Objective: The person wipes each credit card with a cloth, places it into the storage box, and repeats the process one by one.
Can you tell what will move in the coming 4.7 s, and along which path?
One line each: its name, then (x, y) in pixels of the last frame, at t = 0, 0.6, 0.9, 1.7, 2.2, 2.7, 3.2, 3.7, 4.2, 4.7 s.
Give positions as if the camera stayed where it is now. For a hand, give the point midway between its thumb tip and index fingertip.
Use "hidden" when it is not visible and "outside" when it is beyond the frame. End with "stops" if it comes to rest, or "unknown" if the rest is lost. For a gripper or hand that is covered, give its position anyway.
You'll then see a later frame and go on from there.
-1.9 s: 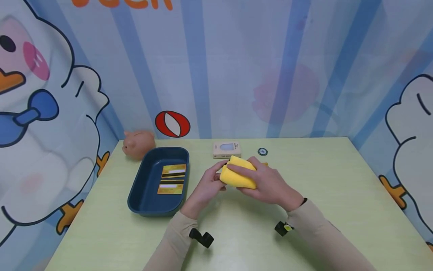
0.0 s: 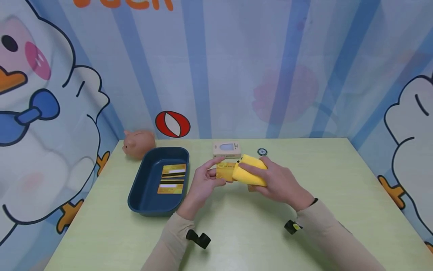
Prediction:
yellow cloth: (250, 171) (257, 171) (259, 171) (261, 170) (262, 170) (251, 167) (237, 172) (236, 172) (243, 169) (253, 169)
left hand: (224, 166) (223, 166) (224, 165) (223, 167) (227, 168) (228, 166) (233, 168) (230, 168) (227, 165) (225, 164)
right hand: (243, 175) (250, 174) (251, 173) (253, 171) (253, 171) (244, 170) (232, 174) (231, 176) (238, 173) (245, 175)

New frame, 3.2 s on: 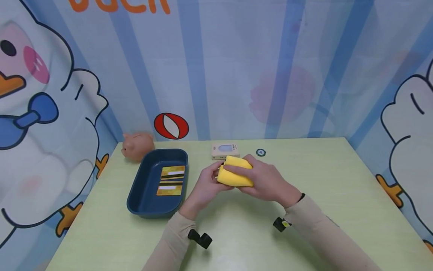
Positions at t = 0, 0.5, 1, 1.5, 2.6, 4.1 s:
yellow cloth: (235, 172) (235, 173) (242, 170) (252, 170) (260, 172) (265, 177)
gold credit card: (229, 170) (227, 169) (225, 168) (228, 171) (212, 169) (165, 185)
left hand: (231, 169) (229, 168) (226, 165) (224, 165) (206, 161) (160, 175)
right hand: (230, 175) (230, 176) (237, 174) (243, 175) (251, 174) (256, 179)

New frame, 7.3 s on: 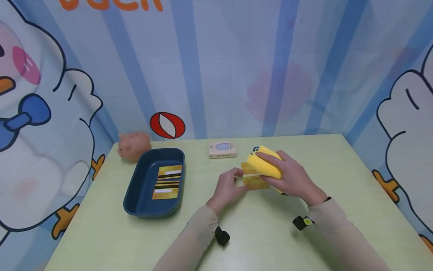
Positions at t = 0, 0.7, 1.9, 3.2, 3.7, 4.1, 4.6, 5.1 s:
yellow cloth: (265, 163) (262, 164) (260, 165) (258, 166) (245, 169) (237, 171) (235, 171) (233, 171)
gold credit card: (256, 182) (256, 182) (254, 189) (238, 184) (229, 178) hidden hidden hidden
left hand: (244, 177) (244, 176) (242, 184) (232, 178) (227, 171) (227, 167) stops
right hand: (255, 164) (253, 165) (251, 166) (248, 168) (239, 171) (232, 174) (227, 175) (227, 173)

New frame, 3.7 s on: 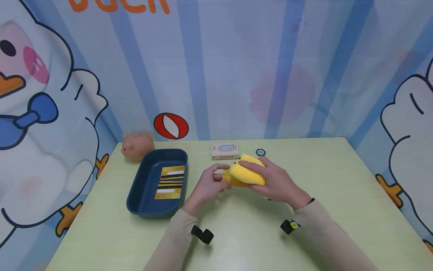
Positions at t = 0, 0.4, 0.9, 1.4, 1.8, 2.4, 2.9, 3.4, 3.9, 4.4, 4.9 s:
yellow cloth: (248, 170) (240, 173) (237, 172) (235, 172) (242, 171) (251, 172) (255, 171) (254, 168) (257, 167) (257, 166) (248, 166)
gold credit card: (232, 179) hidden hidden hidden (224, 170) (224, 172) (225, 175) (225, 174) (224, 173) (229, 173) (231, 174)
left hand: (229, 172) (230, 168) (230, 166) (228, 166) (224, 164) (219, 164) (218, 166) (219, 170) (219, 169) (223, 172) (224, 168)
right hand: (241, 172) (235, 175) (229, 176) (229, 174) (236, 172) (242, 174) (246, 172) (245, 170) (247, 167) (246, 167) (241, 168)

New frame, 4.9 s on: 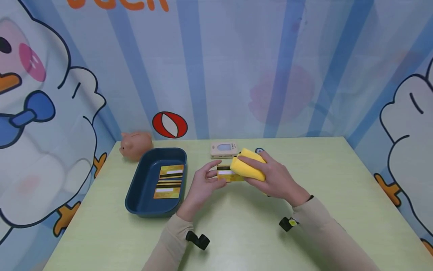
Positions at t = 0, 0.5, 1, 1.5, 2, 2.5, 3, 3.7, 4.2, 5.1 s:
yellow cloth: (248, 166) (235, 171) (234, 172) (233, 172) (236, 170) (241, 169) (246, 169) (251, 164) stops
gold credit card: (230, 173) hidden hidden hidden (220, 166) (220, 169) (218, 168) (195, 160) (171, 166) (164, 201)
left hand: (223, 167) (228, 167) (228, 168) (227, 168) (224, 166) (218, 163) (213, 162) (189, 155) (167, 160) (163, 187)
right hand: (240, 167) (229, 174) (225, 175) (225, 175) (229, 172) (233, 172) (237, 170) (242, 165) stops

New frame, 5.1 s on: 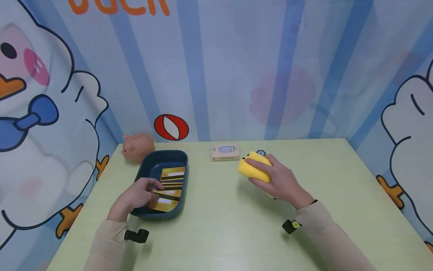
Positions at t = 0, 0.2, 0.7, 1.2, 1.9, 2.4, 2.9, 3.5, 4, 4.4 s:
yellow cloth: (255, 167) (255, 167) (256, 167) (258, 166) (262, 165) (264, 164) stops
left hand: (164, 189) (164, 192) (167, 194) (173, 188) (214, 173) (237, 169) (242, 165) (246, 165) (245, 167) (244, 170)
right hand: (246, 169) (246, 168) (246, 168) (248, 167) (253, 166) (255, 165) stops

